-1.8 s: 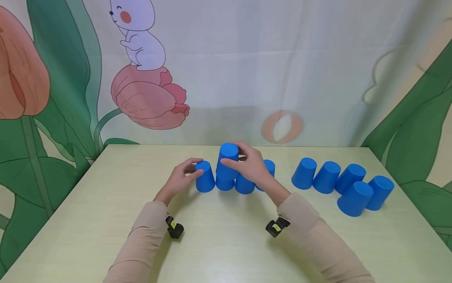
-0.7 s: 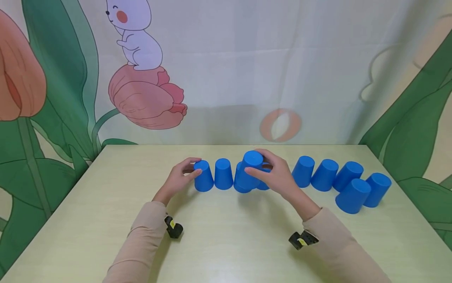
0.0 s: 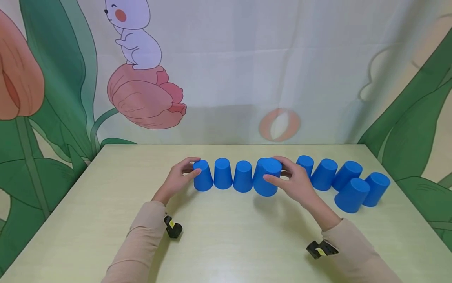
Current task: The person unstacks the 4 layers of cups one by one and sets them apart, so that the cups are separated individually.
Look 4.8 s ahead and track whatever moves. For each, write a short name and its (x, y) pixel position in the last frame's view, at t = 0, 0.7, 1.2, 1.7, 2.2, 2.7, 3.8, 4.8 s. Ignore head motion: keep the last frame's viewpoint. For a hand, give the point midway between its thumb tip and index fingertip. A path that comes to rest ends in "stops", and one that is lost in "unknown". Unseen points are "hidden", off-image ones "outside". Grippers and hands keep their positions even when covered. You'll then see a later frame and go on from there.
blue plastic cup: (268, 178) (287, 185) (299, 189) (313, 190) (321, 190) (323, 190) (326, 192) (327, 190)
right hand: (264, 165) (283, 171) (299, 173) (312, 174) (318, 174) (321, 175) (322, 170) (302, 166)

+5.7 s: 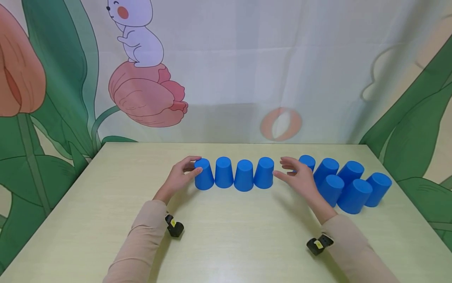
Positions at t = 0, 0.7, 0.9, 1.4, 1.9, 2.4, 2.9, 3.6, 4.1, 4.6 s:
blue plastic cup: (264, 173) (264, 173) (264, 173) (271, 176) (284, 180) (295, 182) stops
right hand: (274, 162) (263, 161) (263, 161) (270, 163) (283, 166) (293, 168) (296, 170) (292, 164) (280, 157) (263, 160)

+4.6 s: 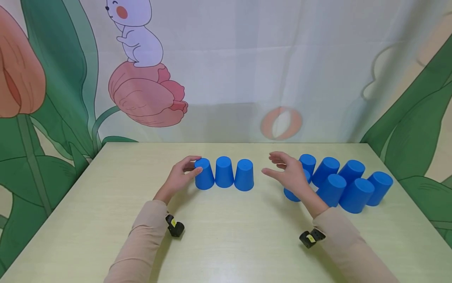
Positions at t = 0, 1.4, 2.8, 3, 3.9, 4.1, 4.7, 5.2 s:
blue plastic cup: (244, 175) (245, 177) (269, 190) (273, 192) (300, 201) (307, 202) (324, 208) (340, 210)
right hand: (263, 160) (244, 166) (268, 178) (272, 180) (299, 187) (305, 188) (321, 193) (338, 196)

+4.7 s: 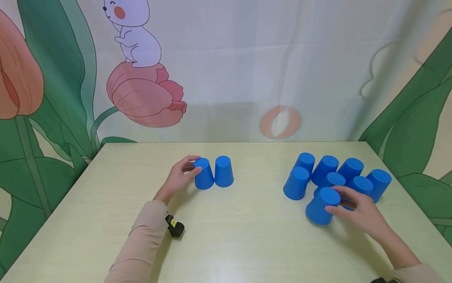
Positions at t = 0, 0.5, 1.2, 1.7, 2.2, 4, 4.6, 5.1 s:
blue plastic cup: (323, 206) (339, 209) (367, 211) (381, 210) stops
right hand: (321, 191) (337, 194) (362, 197) (376, 196) (382, 188) (306, 167) (274, 161) (253, 159)

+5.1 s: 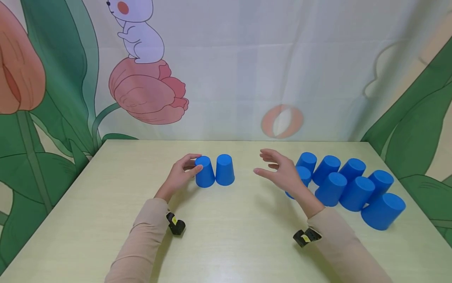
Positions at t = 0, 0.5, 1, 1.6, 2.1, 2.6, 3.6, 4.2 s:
blue plastic cup: (225, 170) (225, 170) (225, 170) (224, 170) (226, 171) (232, 174) (250, 180) (267, 188)
right hand: (255, 158) (240, 158) (229, 157) (222, 159) (223, 160) (229, 161) (248, 167) (264, 174)

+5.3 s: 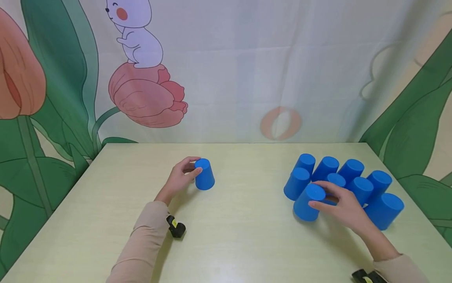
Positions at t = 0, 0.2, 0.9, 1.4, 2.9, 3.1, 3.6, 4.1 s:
blue plastic cup: (309, 203) (316, 204) (341, 210) (348, 214) hidden (348, 214) hidden hidden
blue plastic cup: (204, 174) (204, 174) (204, 174) (204, 174) (228, 181) (236, 185) (261, 194) hidden
left hand: (203, 161) (203, 161) (204, 161) (204, 161) (229, 170) (238, 173) (261, 182) unknown
right hand: (305, 187) (311, 188) (336, 193) (342, 197) unknown

